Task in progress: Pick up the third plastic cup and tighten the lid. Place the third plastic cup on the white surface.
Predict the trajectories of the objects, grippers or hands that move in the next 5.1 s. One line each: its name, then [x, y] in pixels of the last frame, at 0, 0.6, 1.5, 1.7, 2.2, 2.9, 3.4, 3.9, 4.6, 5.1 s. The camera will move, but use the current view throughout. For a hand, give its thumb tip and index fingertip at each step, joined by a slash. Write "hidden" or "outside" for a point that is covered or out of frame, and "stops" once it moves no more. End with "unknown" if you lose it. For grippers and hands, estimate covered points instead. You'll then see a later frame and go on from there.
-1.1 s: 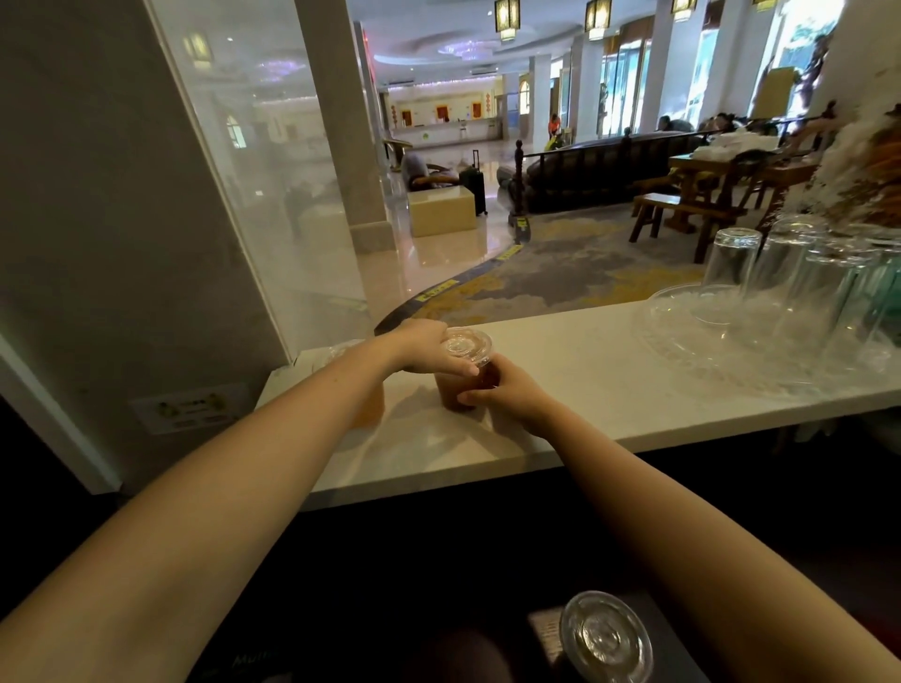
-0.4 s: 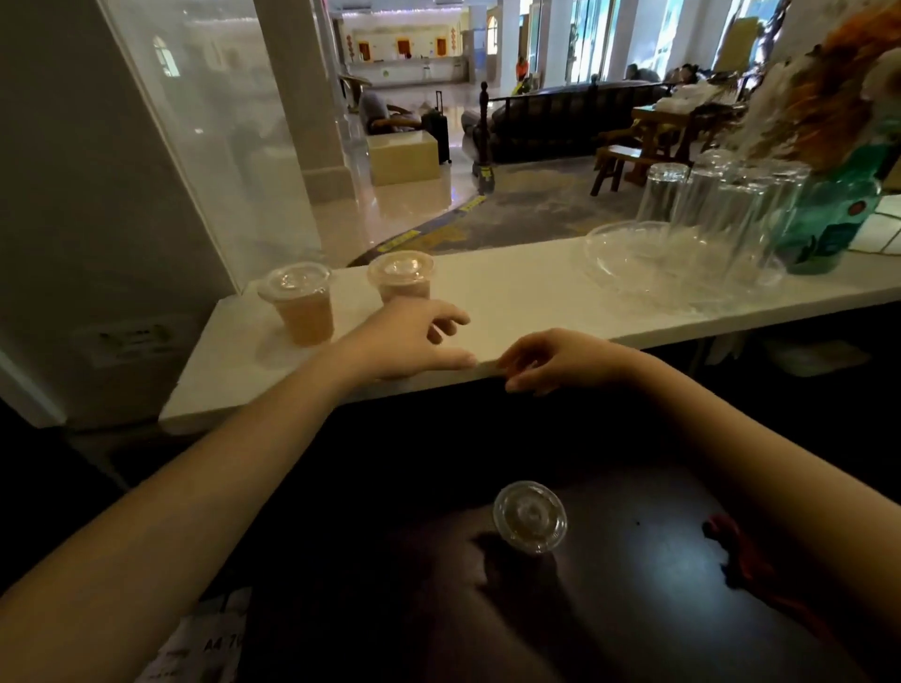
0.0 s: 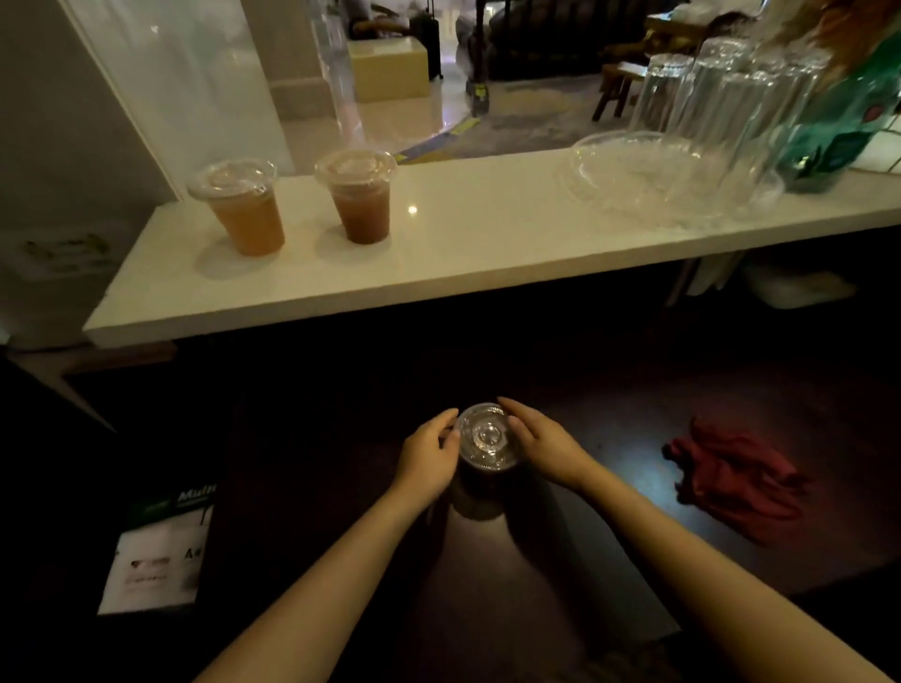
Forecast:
lidded plastic cup of dark reddish-brown drink: [486, 444] [455, 517] [452, 511] [446, 512] [445, 508] [448, 509] [459, 509] [455, 450] [327, 88] [239, 147]
left hand: [458, 430]/[454, 407] [425, 479]/[434, 458] [420, 468]/[436, 450] [405, 432]/[421, 433] [418, 474]/[434, 457] [459, 470]/[432, 432] [483, 519]/[456, 474] [485, 469]/[446, 390] outside [252, 100]/[280, 117]
right hand: [507, 418]/[501, 398] [483, 478]/[460, 466] [481, 481]/[459, 460] [487, 523]/[476, 489] [459, 460]/[431, 456] [485, 513]/[459, 481] [440, 536]/[427, 492] [429, 506]/[435, 449] [402, 151]/[327, 168] [310, 198]/[327, 132]

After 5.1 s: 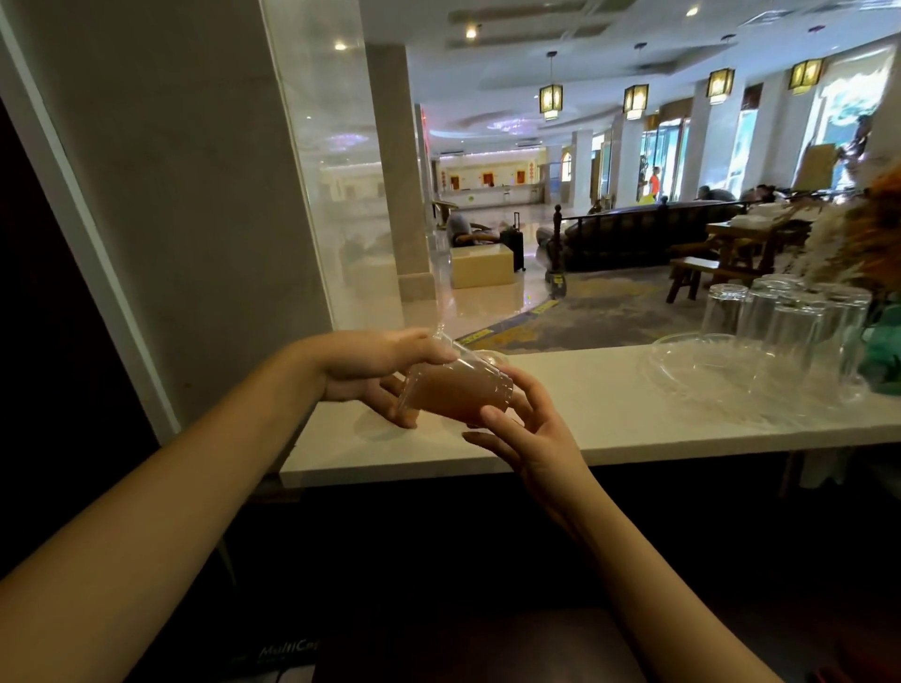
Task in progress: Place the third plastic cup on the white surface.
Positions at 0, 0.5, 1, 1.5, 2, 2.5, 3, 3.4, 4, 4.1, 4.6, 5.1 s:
lidded plastic cup of dark reddish-brown drink: [458, 384] [437, 440] [430, 464] [432, 491] [433, 508] [436, 489] [407, 427] [407, 408] [451, 310] [460, 303] [532, 320] [572, 358]
left hand: [463, 357]/[464, 357] [415, 391]/[431, 403] [421, 487]/[421, 414] [415, 499]/[419, 451] [427, 498]/[432, 476] [394, 474]/[435, 498] [384, 470]/[426, 433] [382, 447]/[432, 406] [464, 269]/[441, 287] [493, 266]/[455, 273] [566, 285]/[517, 280] [601, 350]/[562, 341]
right hand: [483, 407]/[488, 363] [467, 426]/[450, 425] [450, 441]/[431, 458] [446, 476]/[437, 460] [447, 487]/[443, 480] [433, 459]/[447, 452] [386, 402]/[386, 362] [389, 379]/[385, 341] [446, 349]/[460, 311] [445, 341]/[463, 296] [518, 348]/[534, 314] [568, 388]/[569, 362]

